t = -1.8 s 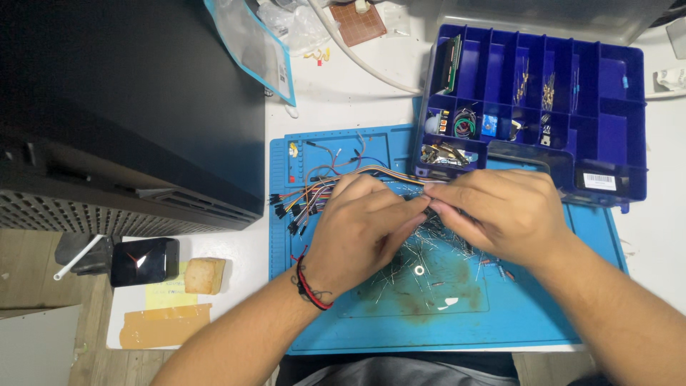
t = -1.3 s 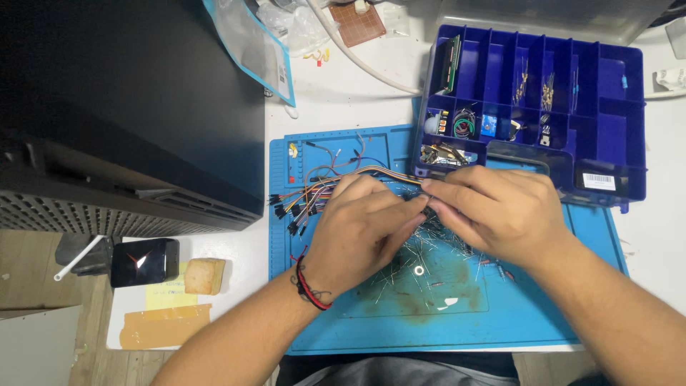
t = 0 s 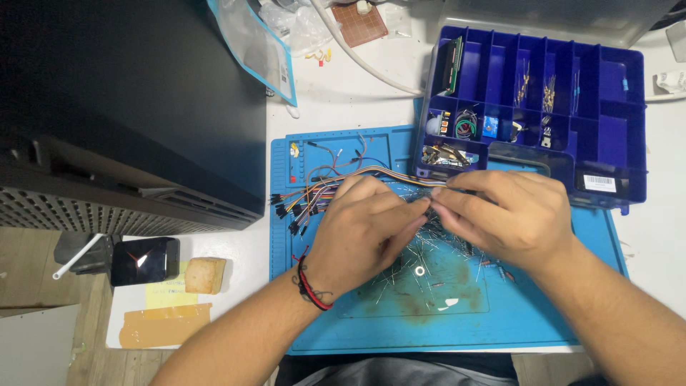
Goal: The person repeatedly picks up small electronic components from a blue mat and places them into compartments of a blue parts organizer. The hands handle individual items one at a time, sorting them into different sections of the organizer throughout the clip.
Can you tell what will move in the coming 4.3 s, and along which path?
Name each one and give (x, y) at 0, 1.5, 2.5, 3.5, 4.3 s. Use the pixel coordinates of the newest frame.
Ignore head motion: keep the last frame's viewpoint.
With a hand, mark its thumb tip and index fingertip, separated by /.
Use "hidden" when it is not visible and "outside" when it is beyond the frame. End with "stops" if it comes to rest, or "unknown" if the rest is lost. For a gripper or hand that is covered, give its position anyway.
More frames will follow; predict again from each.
black jumper wire: (430, 202) (427, 202) (425, 217) (426, 207) (422, 209)
right hand: (435, 202)/(438, 196) (433, 218)/(436, 185) (418, 234)/(425, 185) (434, 205)/(429, 205) (420, 227)/(423, 176)

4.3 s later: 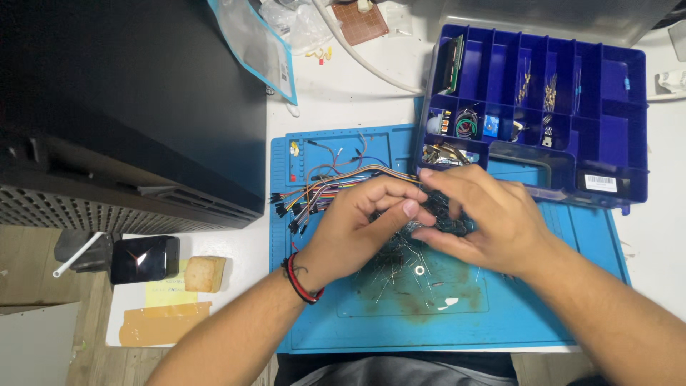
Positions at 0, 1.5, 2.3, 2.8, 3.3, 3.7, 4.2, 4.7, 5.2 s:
black jumper wire: (422, 209) (465, 116) stops
small leaded electronic component: hidden hidden hidden hidden hidden (417, 190) (426, 195) (536, 90) hidden
left hand: (414, 208)/(428, 201) (304, 153)/(308, 162) (316, 154)/(319, 161) (312, 153)/(317, 161) (311, 171)/(318, 175) (397, 194)/(410, 190) (396, 198)/(420, 200) (381, 172)/(376, 151) (341, 164)/(328, 157)
right hand: (420, 227)/(423, 176) (511, 112)/(521, 82) (464, 156)/(462, 147) (462, 166)/(461, 149) (456, 172)/(454, 154) (429, 203)/(435, 186) (438, 200)/(434, 198) (550, 89)/(555, 97) (522, 104)/(525, 100)

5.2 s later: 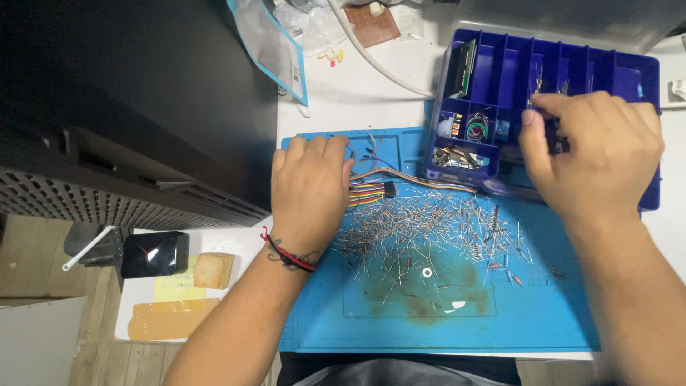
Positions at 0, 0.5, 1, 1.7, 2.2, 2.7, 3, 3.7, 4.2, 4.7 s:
red jumper wire: hidden hidden hidden hidden (366, 121) (424, 186) (432, 189) (436, 194) (436, 212) (432, 198)
left hand: (352, 164)/(340, 157) (355, 182)/(367, 156) (370, 181)/(370, 181) (365, 165)/(369, 161) (349, 146)/(363, 134) (405, 195)/(426, 187) (420, 205)/(414, 178) (424, 215)/(444, 196) (429, 215)/(432, 207) (428, 207)/(423, 198)
right hand: (535, 108)/(538, 104) (494, 141)/(498, 150) (488, 147)/(492, 155) (487, 150)/(490, 157) (482, 155)/(486, 159) (453, 198)/(435, 193) (461, 200)/(447, 198) (461, 196)/(441, 197) (452, 223)/(444, 215) (439, 205)/(436, 208)

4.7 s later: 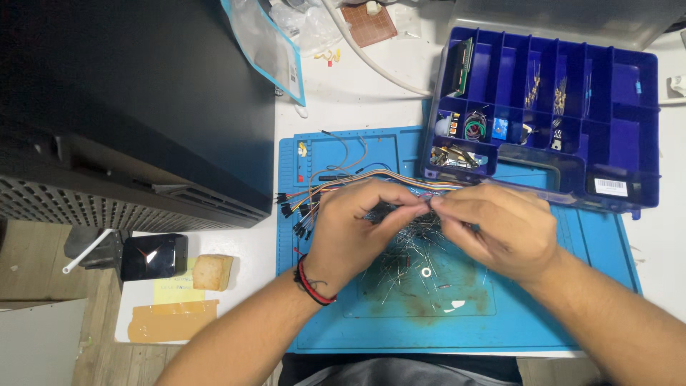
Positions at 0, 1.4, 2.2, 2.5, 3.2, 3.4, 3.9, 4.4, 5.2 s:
red jumper wire: (429, 199) (438, 210) (437, 212) (436, 207) (461, 155) (494, 121) (475, 121) (474, 123) (473, 127)
left hand: (425, 208)/(420, 200) (430, 219)/(432, 201) (430, 218)/(439, 203) (429, 213)/(445, 201) (421, 204)/(425, 187) (413, 197)/(408, 202) (405, 198)/(387, 219) (335, 167)/(332, 161) (321, 172)/(344, 147)
right hand: (436, 206)/(433, 209) (452, 203)/(451, 200) (435, 208)/(439, 207) (438, 205)/(440, 204) (468, 162)/(473, 157) (505, 118)/(509, 122) (480, 120)/(487, 121) (491, 144)/(487, 102) (494, 148)/(482, 121)

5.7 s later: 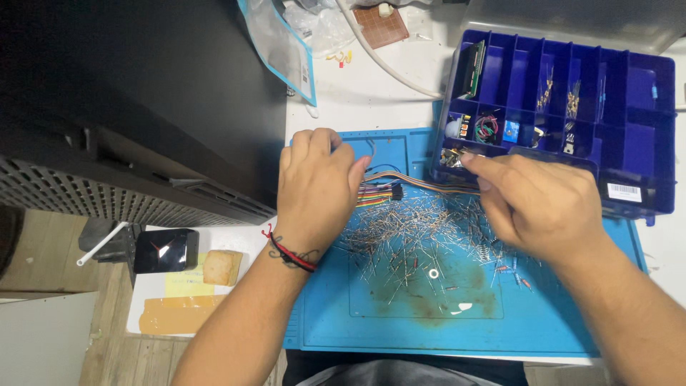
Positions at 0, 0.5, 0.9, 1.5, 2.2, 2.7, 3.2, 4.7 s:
brown jumper wire: hidden (359, 165) (364, 168) (424, 196) (471, 217) (390, 181) (471, 227) (448, 209)
left hand: (368, 162)/(345, 166) (379, 154)/(362, 171) (379, 160)/(363, 171) (421, 206)/(415, 205) (446, 280)/(469, 274) (359, 159)/(368, 127) (424, 215)/(450, 201) (442, 226)/(452, 214)
right hand: (495, 174)/(469, 160) (465, 190)/(449, 177) (436, 218)/(420, 202) (441, 219)/(428, 192) (502, 161)/(485, 157) (438, 242)/(410, 232) (490, 266)/(498, 271) (453, 208)/(458, 198)

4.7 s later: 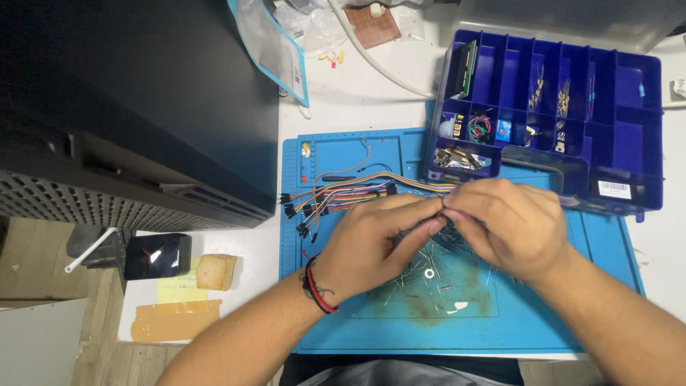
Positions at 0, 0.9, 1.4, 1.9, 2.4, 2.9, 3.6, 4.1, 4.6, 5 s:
brown jumper wire: (444, 209) (445, 214) (443, 212) (436, 204) (441, 210) (438, 204) (433, 202) stops
left hand: (437, 227)/(448, 214) (437, 225)/(442, 210) (429, 217)/(438, 215) (423, 205)/(434, 202) (430, 213)/(440, 198) (425, 213)/(438, 199) (420, 210)/(426, 205) (424, 205)/(432, 196) (425, 204)/(427, 192) (426, 212)/(425, 204)
right hand: (448, 208)/(453, 198) (457, 215)/(455, 205) (455, 206)/(451, 197) (444, 211)/(448, 193) (439, 217)/(447, 207) (447, 200)/(442, 206) (440, 205)/(438, 196) (434, 206)/(435, 194) (444, 200)/(443, 189) (446, 194)/(441, 194)

